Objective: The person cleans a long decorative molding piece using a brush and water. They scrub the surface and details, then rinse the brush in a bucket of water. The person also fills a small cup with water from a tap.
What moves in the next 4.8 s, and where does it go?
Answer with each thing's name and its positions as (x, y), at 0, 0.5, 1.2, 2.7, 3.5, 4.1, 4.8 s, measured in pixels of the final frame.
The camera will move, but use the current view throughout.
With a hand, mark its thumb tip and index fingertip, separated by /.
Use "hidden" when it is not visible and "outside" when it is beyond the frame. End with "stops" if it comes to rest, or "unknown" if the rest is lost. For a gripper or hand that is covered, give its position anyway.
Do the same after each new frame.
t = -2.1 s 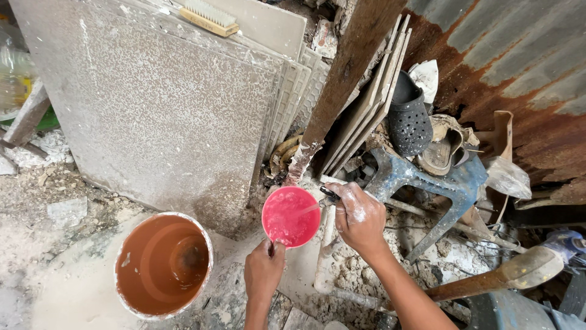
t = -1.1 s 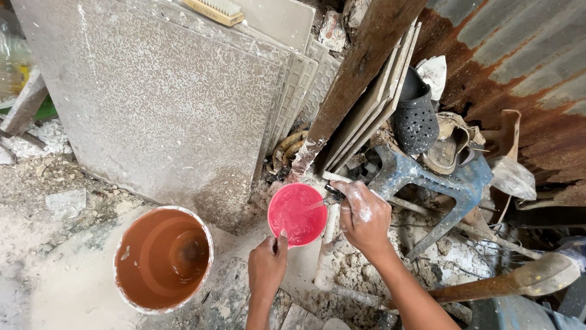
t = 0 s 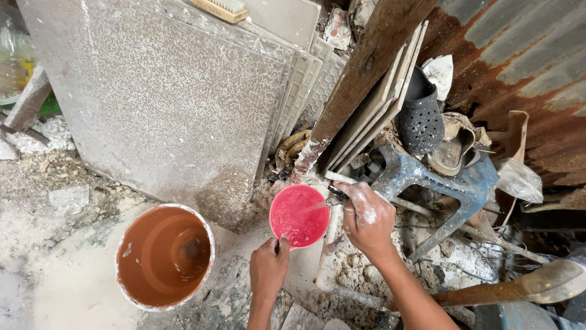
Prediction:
pink plastic dipper cup: (299, 216) (298, 216) (302, 217) (195, 236) (170, 264) (156, 253) (317, 213)
left hand: (284, 239)/(283, 255) (283, 240)/(284, 254) (287, 238)/(283, 254) (187, 267)/(189, 290) (190, 281)/(181, 292) (178, 284)/(169, 282) (311, 246)/(307, 249)
right hand: (350, 198)/(338, 184) (351, 197)/(337, 182) (350, 197)/(337, 184) (262, 247)/(258, 253) (222, 266)/(222, 249) (278, 249)/(265, 236) (328, 188)/(322, 176)

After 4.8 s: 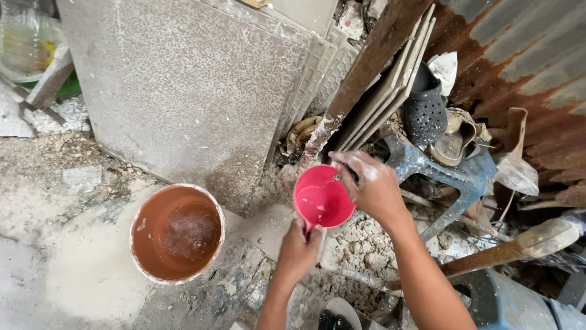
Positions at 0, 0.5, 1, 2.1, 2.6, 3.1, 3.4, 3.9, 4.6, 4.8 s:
pink plastic dipper cup: (324, 197) (321, 192) (310, 189) (312, 188) (311, 190) (312, 191) (308, 193) stops
left hand: (318, 228)/(314, 232) (319, 225)/(314, 228) (308, 221)/(304, 223) (308, 222)/(305, 226) (307, 223)/(305, 227) (306, 223)/(305, 228) (300, 227)/(299, 232) stops
right hand: (338, 170)/(332, 159) (335, 165)/(335, 157) (346, 167)/(339, 159) (356, 174)/(343, 159) stops

